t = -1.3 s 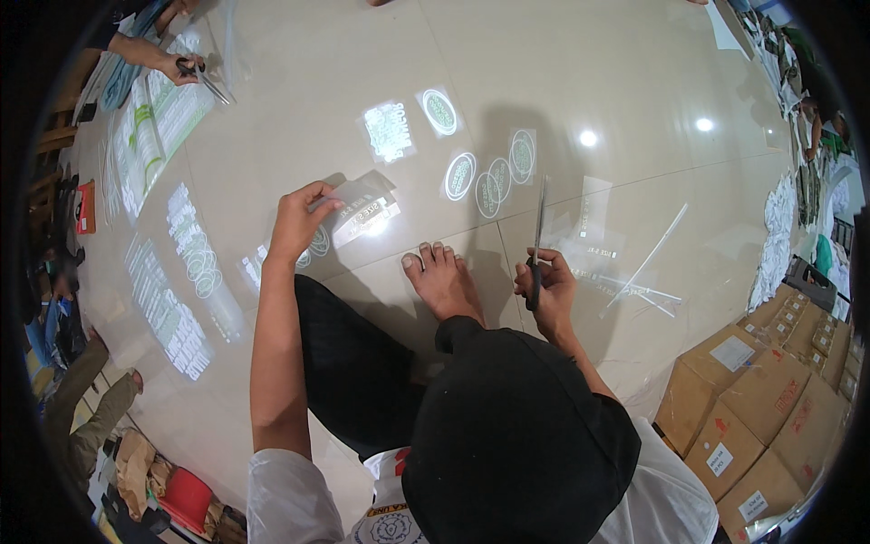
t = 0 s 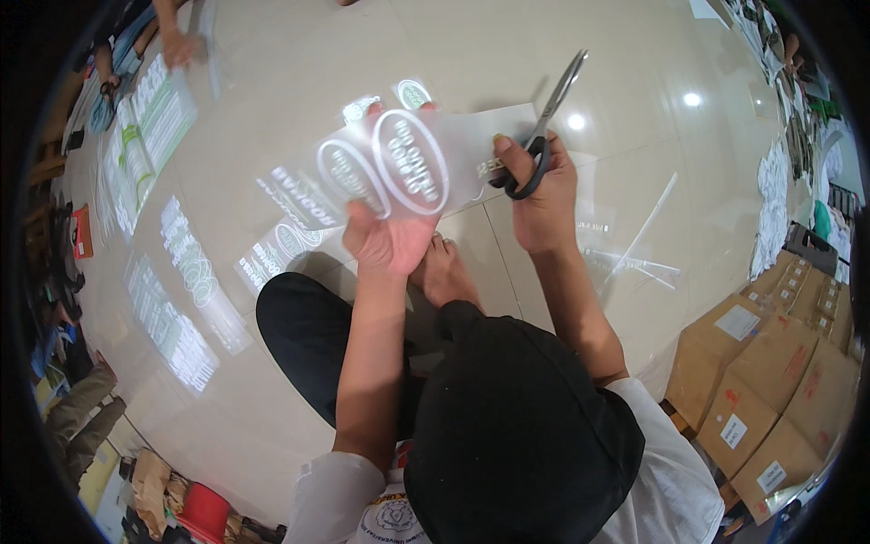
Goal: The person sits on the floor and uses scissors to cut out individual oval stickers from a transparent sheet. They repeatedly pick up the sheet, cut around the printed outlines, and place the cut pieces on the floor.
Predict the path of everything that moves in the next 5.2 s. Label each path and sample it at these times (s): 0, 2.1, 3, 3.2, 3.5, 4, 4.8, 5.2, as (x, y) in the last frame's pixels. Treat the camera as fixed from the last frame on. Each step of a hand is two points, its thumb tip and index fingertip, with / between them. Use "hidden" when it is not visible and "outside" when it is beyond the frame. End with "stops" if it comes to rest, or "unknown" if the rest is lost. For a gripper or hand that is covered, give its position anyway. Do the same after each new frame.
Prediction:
black-handled scissors: (541, 132) (525, 251) (537, 258) (543, 259) (546, 264) (562, 265) (563, 205) (525, 182)
transparent printed sticker sheet: (394, 166) (478, 178) (488, 193) (499, 197) (502, 202) (522, 218) (495, 195) (414, 155)
left hand: (341, 185)/(374, 118) (471, 183)/(482, 161) (496, 199)/(504, 176) (508, 203)/(516, 186) (513, 207)/(519, 188) (530, 222)/(537, 203) (499, 199)/(507, 182) (414, 168)/(424, 147)
right hand: (496, 143)/(516, 131) (508, 275)/(516, 254) (520, 277)/(527, 263) (527, 277)/(532, 264) (530, 279)/(535, 270) (545, 272)/(549, 267) (535, 217)/(548, 204) (504, 205)/(513, 187)

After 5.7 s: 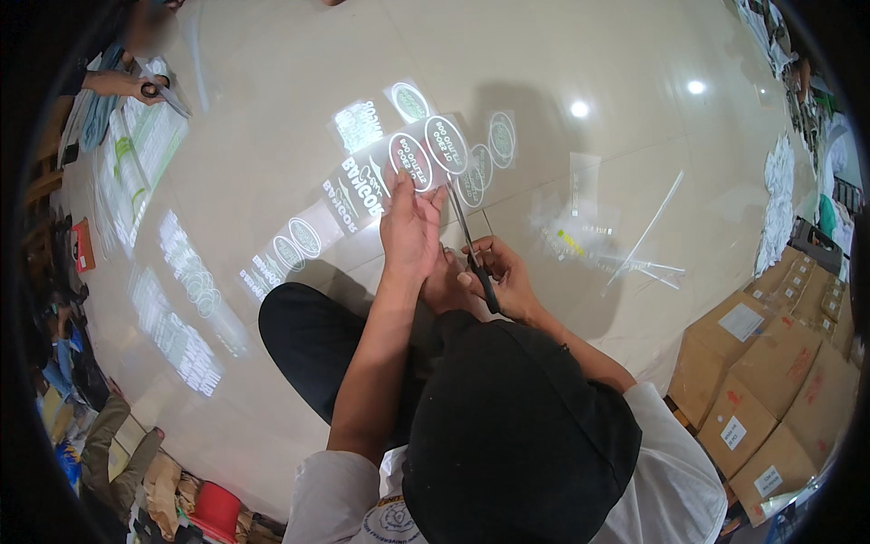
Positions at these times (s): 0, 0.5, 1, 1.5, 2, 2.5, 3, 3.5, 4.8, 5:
black-handled scissors: (470, 248) (465, 235) (466, 233) (466, 231) (466, 232) (470, 230) (469, 223) (464, 216) (459, 243) (460, 240)
transparent printed sticker sheet: (401, 167) (401, 174) (403, 173) (403, 171) (405, 172) (415, 180) (406, 194) (405, 201) (388, 176) (389, 173)
left hand: (401, 175)/(410, 155) (403, 177)/(414, 154) (405, 179)/(415, 155) (408, 179)/(412, 151) (409, 179)/(416, 152) (418, 184)/(431, 164) (429, 191)/(446, 183) (424, 198)/(433, 188) (398, 174)/(415, 150) (398, 175)/(416, 152)
right hand: (459, 278)/(468, 252) (453, 258)/(460, 235) (454, 258)/(461, 236) (456, 258)/(462, 238) (455, 257)/(463, 238) (456, 250)/(465, 233) (457, 239)/(465, 230) (455, 233)/(464, 227) (451, 270)/(458, 246) (450, 267)/(455, 243)

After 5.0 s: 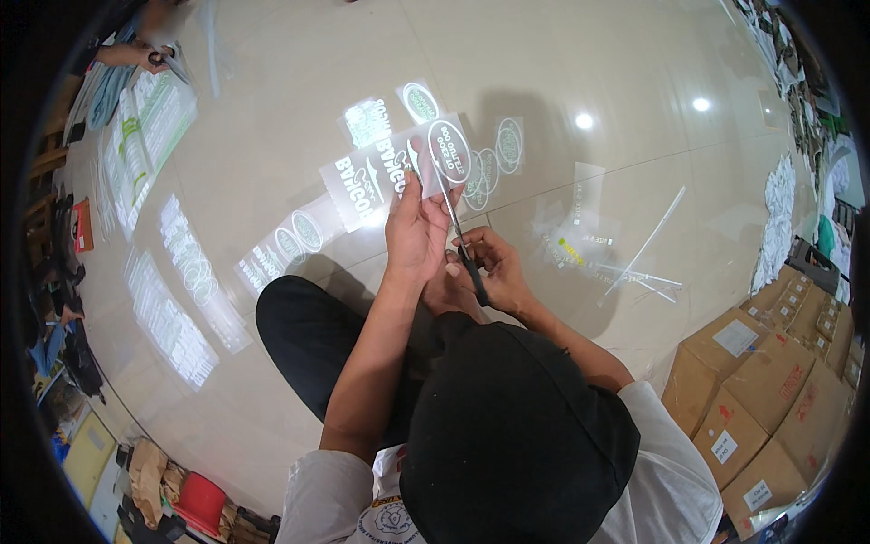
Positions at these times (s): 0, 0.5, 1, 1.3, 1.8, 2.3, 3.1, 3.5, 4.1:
black-handled scissors: (462, 242) (460, 237) (460, 238) (463, 238) (464, 230) (465, 228) (468, 224) (466, 220) (499, 156)
transparent printed sticker sheet: (396, 171) (397, 173) (395, 174) (398, 173) (412, 175) (419, 182) (426, 186) (411, 195) (429, 172)
left hand: (405, 173)/(423, 152) (408, 175)/(429, 151) (408, 176)/(428, 151) (413, 175)/(428, 149) (420, 182)/(446, 172) (427, 186)/(455, 184) (434, 194)/(455, 196) (428, 194)/(442, 185) (418, 184)/(432, 162)
right hand: (451, 268)/(457, 245) (449, 263)/(457, 240) (449, 263)/(457, 243) (451, 262)/(460, 245) (452, 253)/(462, 235) (455, 249)/(466, 234) (458, 242)/(480, 230) (455, 234)/(476, 229) (473, 178)/(491, 157)

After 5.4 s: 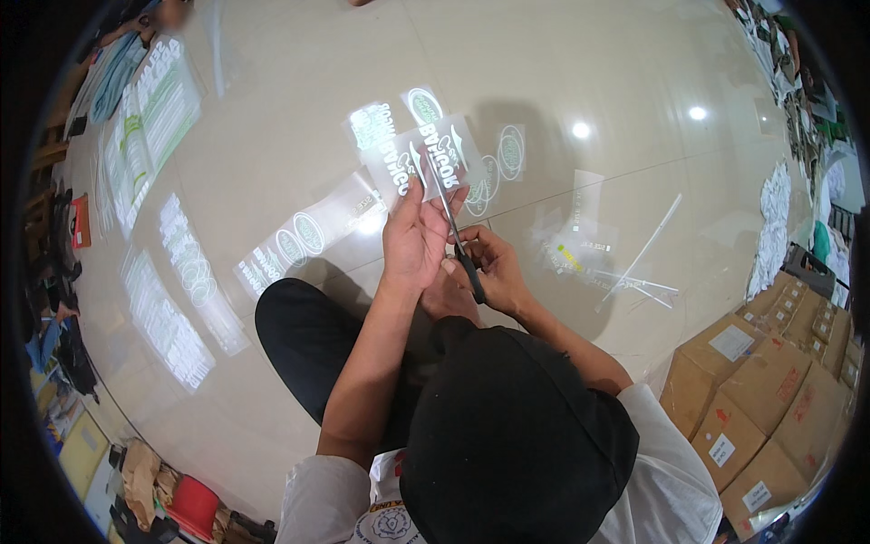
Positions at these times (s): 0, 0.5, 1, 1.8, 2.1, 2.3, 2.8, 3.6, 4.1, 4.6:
black-handled scissors: (457, 241) (454, 238) (447, 229) (415, 199) (387, 183) (378, 183) (449, 152) (542, 208) (544, 288) (546, 283)
transparent printed sticker sheet: (424, 160) (415, 159) (411, 163) (380, 159) (350, 156) (331, 159) (354, 148) (373, 132) hidden hidden
clear sticker piece with white lettering: hidden hidden hidden hidden hidden (365, 143) (445, 165) (486, 198) (528, 207) (540, 212)
left hand: (410, 179)/(431, 156) (406, 175)/(426, 154) (402, 180)/(425, 166) (372, 175)/(395, 168) (353, 163)/(369, 160) (342, 163)/(359, 156) (369, 164)/(377, 164) (483, 202)/(484, 205) (531, 215)/(531, 212) (545, 221)/(544, 217)
right hand: (446, 266)/(452, 243) (444, 261)/(450, 242) (438, 249)/(456, 228) (405, 220)/(430, 209) (381, 201)/(404, 194) (374, 198)/(396, 191) (426, 174)/(446, 150) (513, 221)/(527, 207) (528, 303)/(537, 286) (531, 298)/(538, 282)

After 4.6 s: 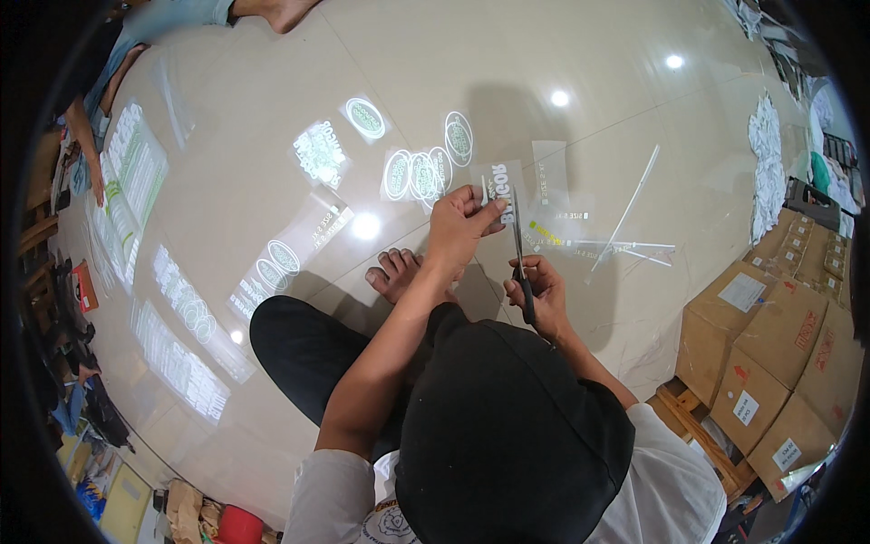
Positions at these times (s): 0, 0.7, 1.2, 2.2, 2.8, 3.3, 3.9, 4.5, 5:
black-handled scissors: (521, 264) (521, 261) (524, 255) (543, 250) (528, 239) (465, 240) (315, 180) (512, 122) (481, 273)
transparent printed sticker sheet: (283, 258) (283, 258) (283, 258) (283, 258) (286, 253) (304, 243) (310, 216) (361, 158) (398, 160)
clear sticker piece with white lettering: (499, 193) (498, 190) (506, 200) (388, 162) (324, 154) hidden hidden hidden hidden
left hand: (502, 202)/(502, 197) (503, 198)/(503, 193) (510, 210)/(510, 205) (396, 176)/(390, 181) (324, 235)/(300, 205) (322, 243)/(313, 235) (372, 296)/(375, 257) (357, 165)/(364, 129) (388, 168)/(407, 133)
right hand: (506, 282)/(513, 264) (508, 280)/(514, 263) (508, 272)/(516, 259) (526, 259)/(529, 254) (512, 252)/(517, 243) (447, 255)/(460, 223) (284, 223)/(304, 187) (468, 127)/(496, 116) (470, 299)/(475, 270)

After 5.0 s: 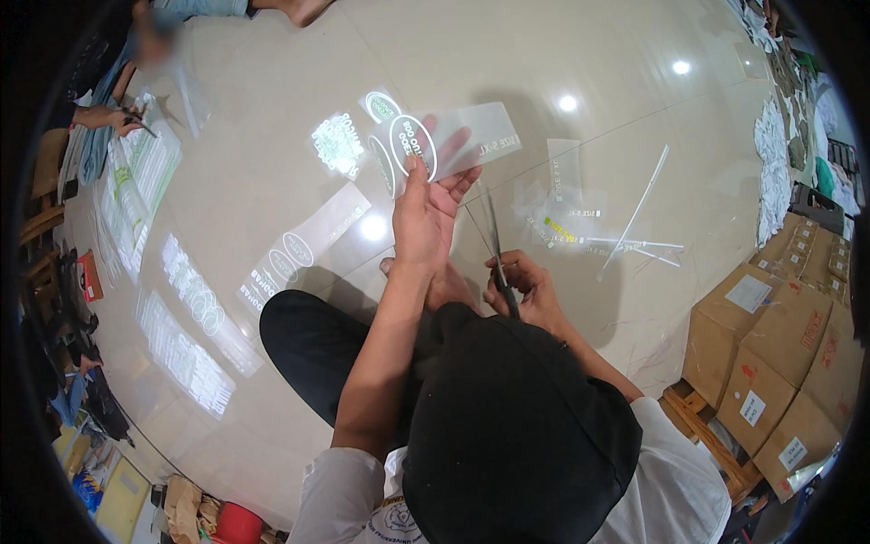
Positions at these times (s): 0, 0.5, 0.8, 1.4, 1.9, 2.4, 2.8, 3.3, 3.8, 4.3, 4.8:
black-handled scissors: (499, 265) (482, 239) (480, 236) (487, 236) (514, 239) (549, 246) (563, 239) (539, 170) (475, 135) (450, 252) (448, 237)
transparent printed sticker sheet: (421, 150) (429, 157) (427, 157) (440, 165) (478, 182) (508, 208) (498, 212) (467, 172) (385, 168) (362, 167) (364, 172)
left hand: (413, 156)/(431, 124) (423, 163)/(438, 129) (424, 165)/(440, 133) (438, 171)/(460, 149) (482, 185)/(497, 162) (530, 214)/(552, 208) (521, 215)/(536, 205) (439, 183)/(456, 161) (380, 176)/(391, 156) (365, 174)/(382, 155) (372, 178)/(386, 154)
right hand: (488, 291)/(492, 263) (472, 266)/(469, 241) (470, 262)/(469, 242) (474, 261)/(481, 241) (500, 260)/(514, 246) (535, 260)/(543, 256) (547, 247)/(554, 244) (508, 193)/(528, 174) (456, 168)/(474, 147) (444, 283)/(450, 257) (441, 264)/(446, 241)

